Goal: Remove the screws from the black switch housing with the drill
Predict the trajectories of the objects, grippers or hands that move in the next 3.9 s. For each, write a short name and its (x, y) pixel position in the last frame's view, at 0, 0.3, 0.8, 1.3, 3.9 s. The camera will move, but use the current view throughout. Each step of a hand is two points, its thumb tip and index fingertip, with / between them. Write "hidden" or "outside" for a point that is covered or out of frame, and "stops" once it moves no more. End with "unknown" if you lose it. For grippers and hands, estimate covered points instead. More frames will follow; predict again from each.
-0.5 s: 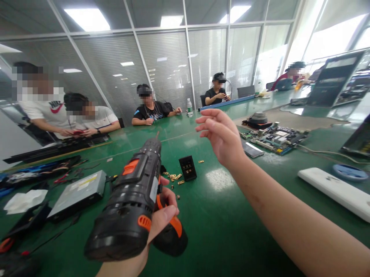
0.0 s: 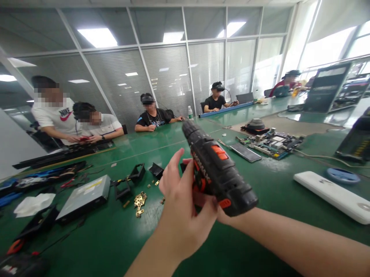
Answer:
black and orange cordless drill: (214, 169) (235, 149) (234, 160) (233, 168) (191, 220)
black switch housing with brass terminals: (188, 172) (188, 172) (188, 172) (188, 172) (150, 197)
left hand: (213, 194)/(203, 159) (167, 154)/(168, 155) (181, 196)/(182, 190) (177, 177)/(177, 174) (145, 184)/(147, 182)
right hand: (194, 175)/(186, 164) (213, 159)/(216, 144) unknown

